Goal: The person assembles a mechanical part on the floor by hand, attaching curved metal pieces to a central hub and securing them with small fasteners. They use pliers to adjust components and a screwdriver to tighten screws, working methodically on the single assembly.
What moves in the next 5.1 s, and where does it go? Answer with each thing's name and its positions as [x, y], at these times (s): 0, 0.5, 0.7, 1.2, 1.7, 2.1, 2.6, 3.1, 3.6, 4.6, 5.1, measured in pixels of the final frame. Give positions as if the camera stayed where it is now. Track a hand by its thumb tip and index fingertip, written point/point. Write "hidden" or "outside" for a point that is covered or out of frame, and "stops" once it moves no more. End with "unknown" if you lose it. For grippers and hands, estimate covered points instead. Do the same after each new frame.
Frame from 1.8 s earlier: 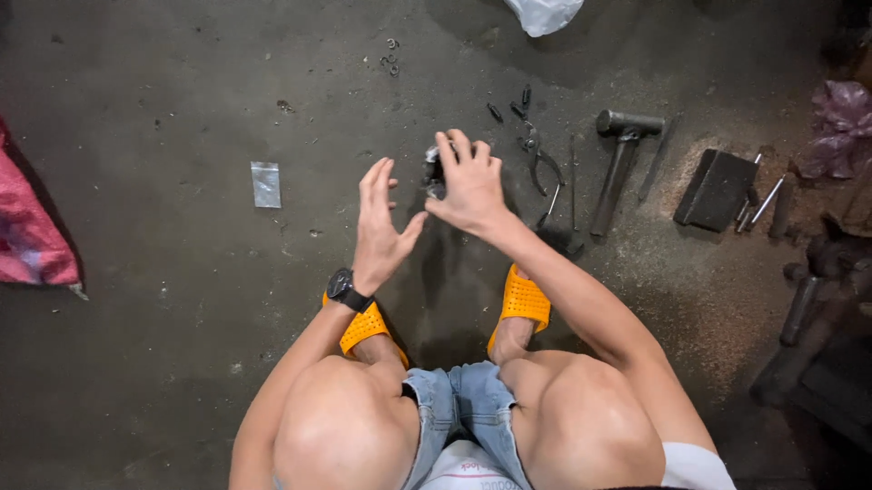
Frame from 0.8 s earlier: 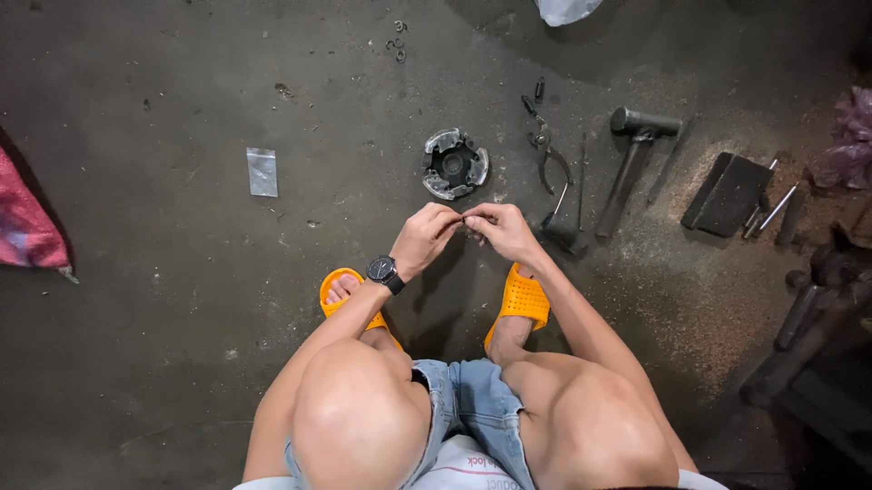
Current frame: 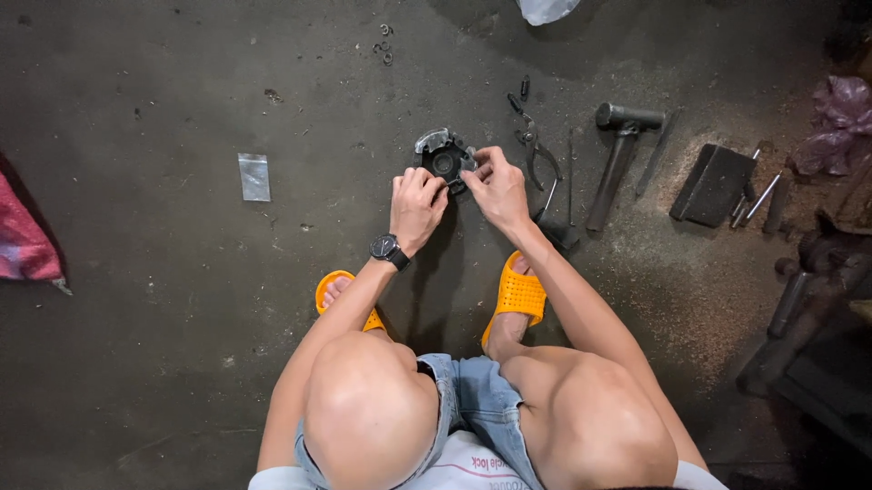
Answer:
round three-shoe clutch assembly: [444, 161] [443, 161] [439, 168] [435, 154] [431, 155] [431, 155] [431, 151] [437, 173] [434, 144] stops
small black spring: [515, 103] [515, 103] [515, 103] [511, 108] [449, 216] [436, 176] [435, 174] hidden hidden hidden hidden
small black spring: [525, 87] [525, 87] [525, 87] [525, 87] [525, 87] [525, 87] [525, 87] [525, 87] [455, 180] [434, 175] [421, 173]
left hand: [444, 188]/[443, 188] [435, 185]/[435, 175] [449, 209]/[411, 158] [429, 185]/[431, 144] [444, 224]/[447, 219] [431, 181]/[427, 182] [430, 176]/[422, 169] [431, 211]/[435, 145] [446, 199]/[453, 177] [424, 178]/[426, 176] [416, 176]/[414, 175]
right hand: [465, 175]/[475, 159] [462, 171]/[479, 146] [465, 179]/[466, 170] [511, 115]/[515, 109] [456, 216]/[450, 208] [474, 163]/[473, 153] [444, 168]/[458, 140] [504, 123]/[508, 120] [458, 187]/[454, 185] [484, 179]/[481, 171] [487, 160]/[483, 152]

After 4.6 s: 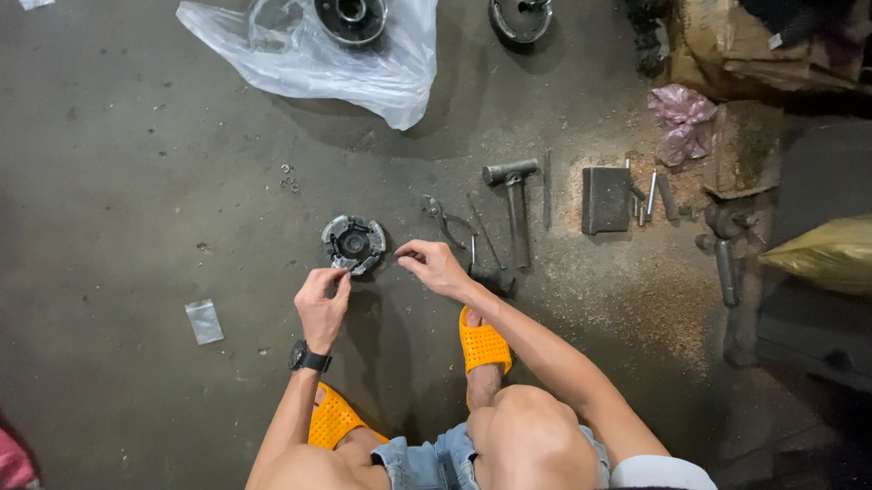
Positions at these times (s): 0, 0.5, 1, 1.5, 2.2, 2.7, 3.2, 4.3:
small black spring: [347, 272] [341, 273] [359, 259] hidden hidden hidden hidden hidden
small metal washer: hidden hidden hidden hidden [286, 180] [382, 295] [335, 264] hidden
left hand: [346, 275]/[346, 273] [341, 275]/[339, 274] [357, 263]/[355, 264] [302, 246]/[299, 241] [285, 186]/[283, 183] [388, 303]/[384, 285] [336, 267]/[333, 258] [295, 185]/[287, 182]
right hand: [400, 259]/[396, 253] [400, 241]/[395, 236] [370, 251]/[377, 239] [366, 247]/[367, 230] [395, 239]/[393, 230] [385, 308]/[379, 301] [370, 240]/[368, 234] [386, 228]/[385, 215]

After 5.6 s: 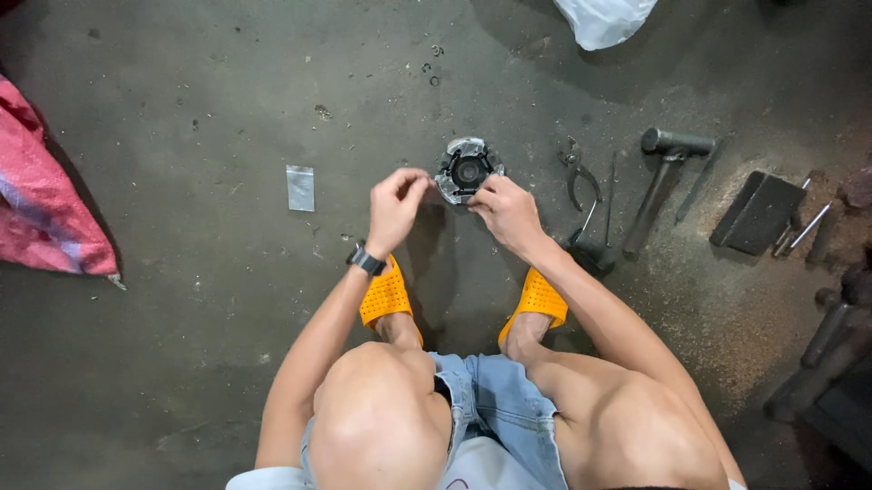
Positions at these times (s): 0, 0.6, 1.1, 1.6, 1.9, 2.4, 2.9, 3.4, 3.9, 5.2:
metal pliers: [578, 173] [578, 173] [578, 173] [578, 173] [578, 173] [578, 173] [573, 165] [722, 106] [490, 161] [460, 154]
small metal washer: [435, 80] [435, 79] [457, 139] [441, 213] [447, 150] hidden hidden hidden hidden hidden
small metal circlip: [426, 67] [426, 67] [426, 67] [426, 67] [426, 67] [426, 67] [427, 63] [427, 59] [439, 112] [446, 139]
left hand: [424, 179]/[429, 176] [428, 82]/[428, 76] [460, 143]/[456, 137] [440, 219]/[436, 207] [407, 184]/[413, 186] [405, 94]/[400, 90] [412, 64]/[418, 62] [411, 75]/[425, 63] [433, 109]/[436, 105] [446, 142]/[444, 141]
right hand: [471, 205]/[473, 204] [475, 196]/[476, 192] [487, 191]/[486, 176] [448, 215]/[441, 210] [442, 164]/[451, 164] [438, 164]/[457, 161] [569, 157]/[597, 136] [725, 84]/[747, 64] [499, 162]/[488, 177] [466, 166]/[475, 197]

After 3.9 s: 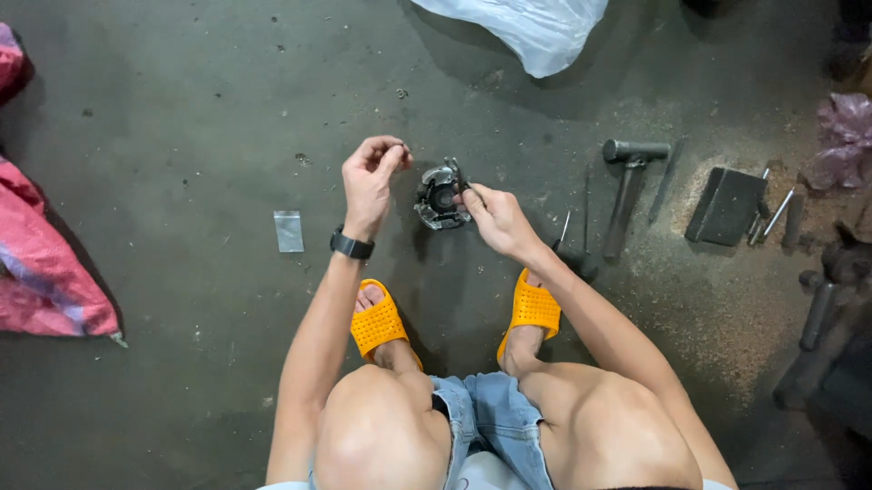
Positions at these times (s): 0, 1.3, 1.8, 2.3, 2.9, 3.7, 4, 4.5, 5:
metal pliers: [462, 186] [431, 186] [497, 190] [494, 189] [489, 177] [478, 180] [507, 170] [508, 191] [511, 240]
small metal circlip: [405, 148] [412, 173] [446, 224] [456, 215] [463, 210] [451, 214] [442, 203] [422, 216] [446, 175]
left hand: [400, 147]/[402, 142] [413, 175]/[410, 175] [438, 221]/[444, 236] [451, 216]/[454, 219] [464, 222]/[464, 206] [448, 214]/[449, 218] [439, 204]/[442, 203] [420, 221]/[419, 219] [445, 177]/[438, 176]
right hand: [465, 187]/[458, 202] [433, 195]/[447, 222] [473, 208]/[465, 212] [461, 220]/[458, 211] [464, 206]/[474, 223] [461, 208]/[462, 220] [497, 181]/[479, 201] [501, 201]/[490, 219] [509, 246]/[494, 248]

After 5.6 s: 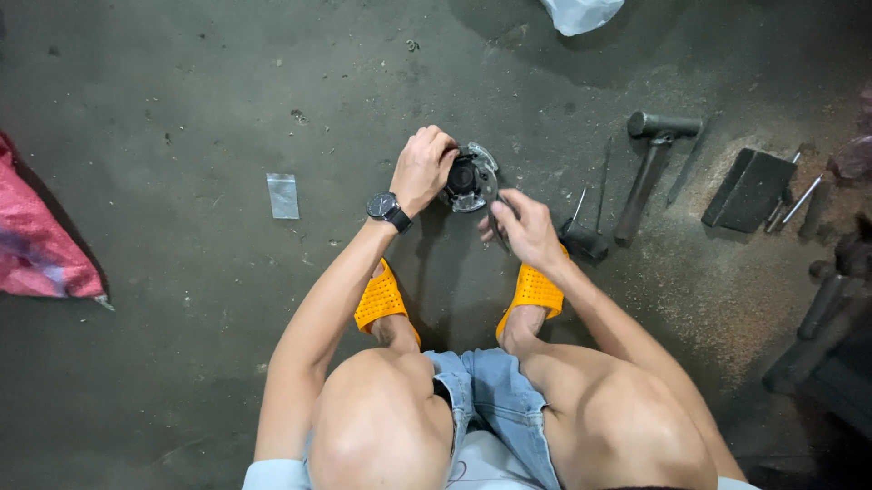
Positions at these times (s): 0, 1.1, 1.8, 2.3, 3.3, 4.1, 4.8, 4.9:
metal pliers: [493, 200] [482, 173] [480, 169] [478, 167] [478, 162] [482, 116] [595, 170] [571, 167]
left hand: [455, 152]/[451, 151] [457, 160]/[457, 145] [453, 154]/[455, 142] [453, 154]/[455, 142] [453, 152]/[455, 141] [459, 213]/[440, 158] [413, 108]/[408, 92] [399, 62]/[394, 49]
right hand: [496, 205]/[484, 202] [484, 161]/[480, 174] [479, 155]/[480, 170] [480, 155]/[486, 170] [476, 150]/[483, 174] [491, 124]/[487, 142] [557, 167]/[553, 164] [552, 182]/[540, 179]

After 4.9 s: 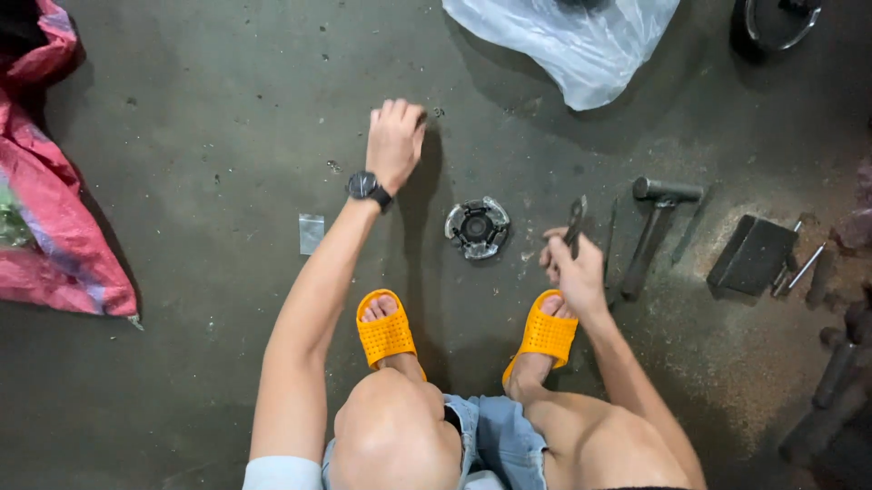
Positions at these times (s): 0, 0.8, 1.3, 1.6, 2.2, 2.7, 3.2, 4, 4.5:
metal pliers: [575, 227] [472, 202] [457, 211] [461, 213] [510, 249] [506, 222] [506, 228] [542, 258] [524, 285]
small metal circlip: [439, 112] [441, 183] [445, 199] [450, 202] [461, 227] [444, 246] [468, 283] [463, 194] [465, 191]
left hand: [424, 126]/[420, 115] [439, 184]/[438, 176] [441, 202]/[439, 201] [447, 206]/[445, 207] [461, 229]/[459, 228] [440, 244]/[442, 245] [464, 294]/[466, 293] [463, 192]/[457, 193] [463, 190]/[458, 192]
right hand: [557, 239]/[546, 236] [470, 212]/[477, 239] [455, 225]/[475, 245] [462, 223]/[476, 248] [507, 250]/[496, 262] [494, 230]/[483, 249] [487, 241]/[481, 250] [521, 265]/[514, 268] [505, 293]/[501, 300]

